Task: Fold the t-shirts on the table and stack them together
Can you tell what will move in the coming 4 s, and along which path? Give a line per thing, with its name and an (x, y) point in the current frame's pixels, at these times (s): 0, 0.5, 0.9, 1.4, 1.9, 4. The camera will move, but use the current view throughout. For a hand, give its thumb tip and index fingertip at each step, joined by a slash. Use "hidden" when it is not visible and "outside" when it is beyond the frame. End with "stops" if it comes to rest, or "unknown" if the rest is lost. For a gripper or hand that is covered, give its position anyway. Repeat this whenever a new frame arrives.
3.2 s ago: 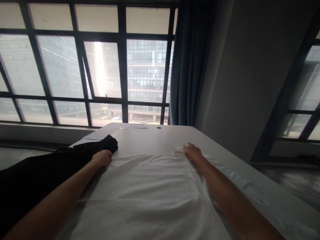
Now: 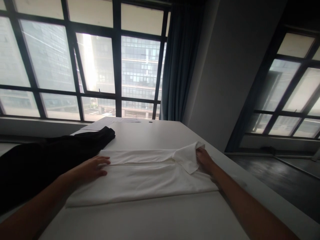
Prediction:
right hand: (192, 149)/(190, 150) (208, 158)/(208, 153) (205, 158)/(201, 154) (194, 174)/(191, 169) (198, 175)/(193, 171) (195, 146)/(197, 146)

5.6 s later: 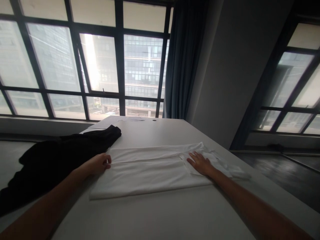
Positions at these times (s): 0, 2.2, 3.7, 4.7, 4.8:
white t-shirt: (154, 169) (160, 161) (145, 161) (160, 159) (160, 160)
left hand: (109, 166)/(109, 165) (127, 159)/(127, 156) (122, 169)/(123, 166) (131, 172)/(142, 172) (135, 168)/(142, 169)
right hand: (188, 159)/(190, 154) (207, 154)/(208, 151) (162, 141)/(167, 139) (186, 158)/(178, 152) (185, 165)/(176, 160)

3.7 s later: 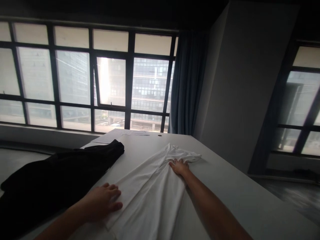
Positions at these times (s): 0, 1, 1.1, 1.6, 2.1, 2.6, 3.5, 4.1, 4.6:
white t-shirt: (150, 190) (169, 190) (170, 191) (170, 194) (168, 181) (170, 182) (166, 200) stops
left hand: (121, 204)/(122, 198) (132, 210)/(146, 212) (138, 204)/(147, 206) (141, 208)/(144, 213) (148, 187)/(142, 177) (150, 192)/(148, 185) (140, 190)/(138, 187) (144, 189)/(143, 179) (140, 209)/(145, 194)
right hand: (169, 162)/(175, 160) (202, 189)/(190, 180) (202, 201)/(190, 192) (207, 210)/(200, 209) (195, 183)/(195, 181) (200, 197)/(197, 193) (192, 193)/(189, 186) (194, 188)/(190, 178) (198, 197)/(188, 189)

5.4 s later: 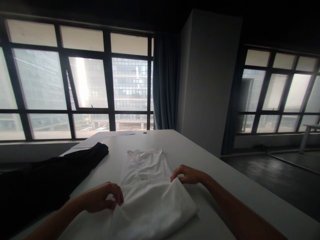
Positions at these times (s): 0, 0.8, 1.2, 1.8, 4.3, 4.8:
white t-shirt: (149, 189) (150, 193) (145, 181) (145, 182) (235, 178) (235, 178)
black t-shirt with pink lettering: (50, 177) (50, 177) (50, 177) (50, 177) hidden (120, 191)
left hand: (117, 207)/(122, 204) (123, 201)/(125, 201) unknown
right hand: (175, 183)/(170, 183) (178, 185)/(175, 184) (167, 168)/(167, 167) (163, 174)/(159, 168) (191, 162)/(192, 158) (167, 179)/(163, 166)

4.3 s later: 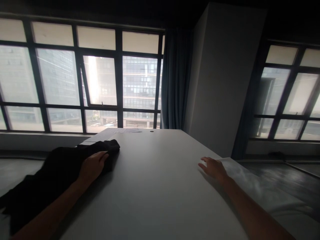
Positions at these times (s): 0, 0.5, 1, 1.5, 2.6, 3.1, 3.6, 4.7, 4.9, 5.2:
black t-shirt with pink lettering: hidden (130, 185) (152, 195) (151, 151) (145, 170) (148, 182) (146, 184) (135, 174) (142, 184) (152, 186)
right hand: (200, 164)/(201, 160) (175, 179)/(170, 166) (169, 179)/(163, 167) (190, 152)/(188, 154) (192, 159)/(195, 160) (187, 179)/(183, 170) (188, 162)/(193, 170) (206, 159)/(206, 160) (192, 167)/(190, 162) (175, 186)/(171, 180)

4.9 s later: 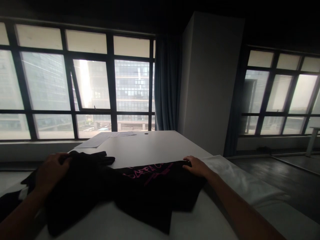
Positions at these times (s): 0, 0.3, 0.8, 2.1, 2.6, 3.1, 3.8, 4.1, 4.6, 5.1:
black t-shirt with pink lettering: (133, 187) (143, 189) (158, 205) (153, 189) (124, 161) (132, 152) (141, 180) (134, 177) (134, 180) (147, 182)
left hand: (76, 157)/(76, 160) (120, 184)/(116, 171) (131, 212)/(138, 217) (124, 167)/(127, 165) unknown
right hand: (184, 167)/(183, 161) (168, 186)/(164, 180) (162, 185)/(156, 167) (201, 140)/(198, 146) (245, 81)/(245, 72) (167, 103)/(171, 97) (192, 174)/(192, 172) (180, 176)/(183, 178) (196, 144)/(194, 144) (236, 142)/(232, 147)

